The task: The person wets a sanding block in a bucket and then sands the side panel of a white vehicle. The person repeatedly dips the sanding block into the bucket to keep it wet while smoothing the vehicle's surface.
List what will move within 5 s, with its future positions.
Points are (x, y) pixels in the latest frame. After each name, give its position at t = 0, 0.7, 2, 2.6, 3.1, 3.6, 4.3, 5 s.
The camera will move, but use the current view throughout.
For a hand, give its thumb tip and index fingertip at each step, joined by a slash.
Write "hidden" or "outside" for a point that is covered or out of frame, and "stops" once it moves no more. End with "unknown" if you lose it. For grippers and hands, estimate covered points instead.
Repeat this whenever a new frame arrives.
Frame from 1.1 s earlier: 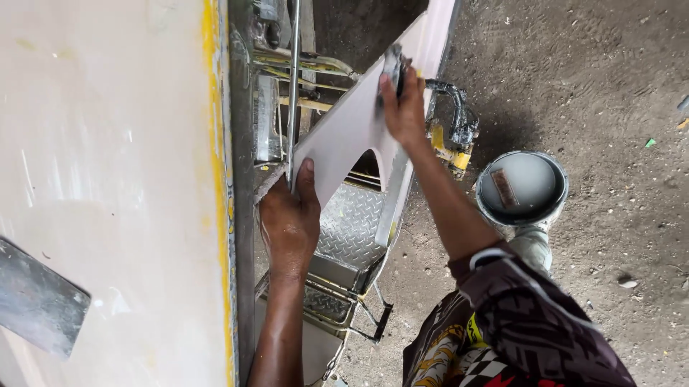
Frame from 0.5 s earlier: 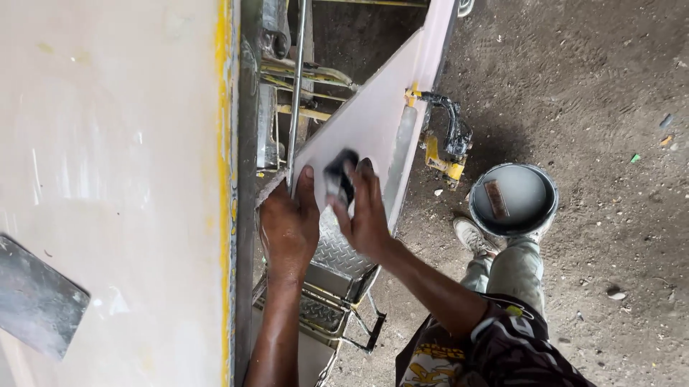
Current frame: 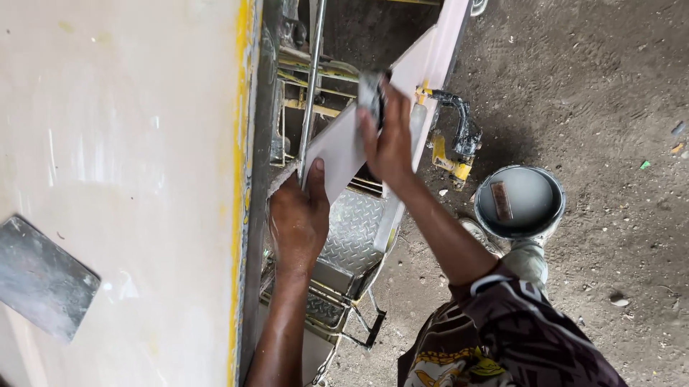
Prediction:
sanding block wrapped in gray sandpaper: (371, 97) (341, 185) (389, 91) (400, 249) (418, 291) (499, 327) (527, 208) (531, 201)
crumpled beige rag: hidden hidden hidden outside outside (317, 328) (501, 192) (505, 199)
left hand: (317, 163)/(315, 173) (314, 161)/(318, 174) (330, 176)/(308, 164) outside/(280, 385) outside unknown
right hand: (360, 124)/(379, 93) (344, 185)/(359, 152) (378, 109)/(392, 78) (410, 265)/(405, 248) (421, 302)/(425, 287) (495, 338)/(495, 322) (521, 211)/(526, 210) (529, 196)/(529, 198)

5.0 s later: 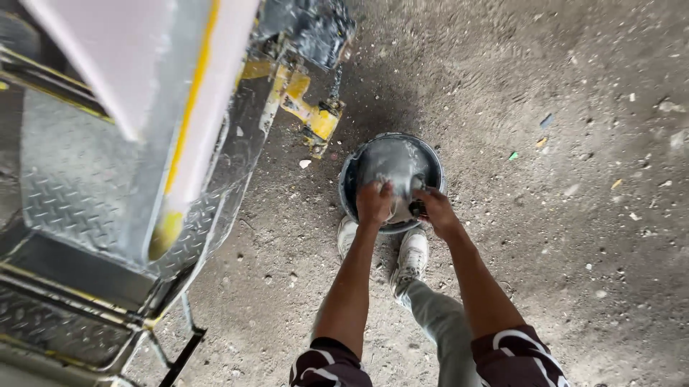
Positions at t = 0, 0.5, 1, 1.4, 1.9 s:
sanding block wrapped in gray sandpaper: (417, 200) (445, 201) (625, 208) (613, 49) (449, 72)
crumpled beige rag: (384, 193) (413, 231) hidden hidden hidden
left hand: (394, 186)/(384, 188) (428, 213)/(400, 203) unknown
right hand: (415, 193)/(414, 195) (437, 238)/(428, 222) outside/(646, 209) outside/(612, 40) outside/(475, 25)

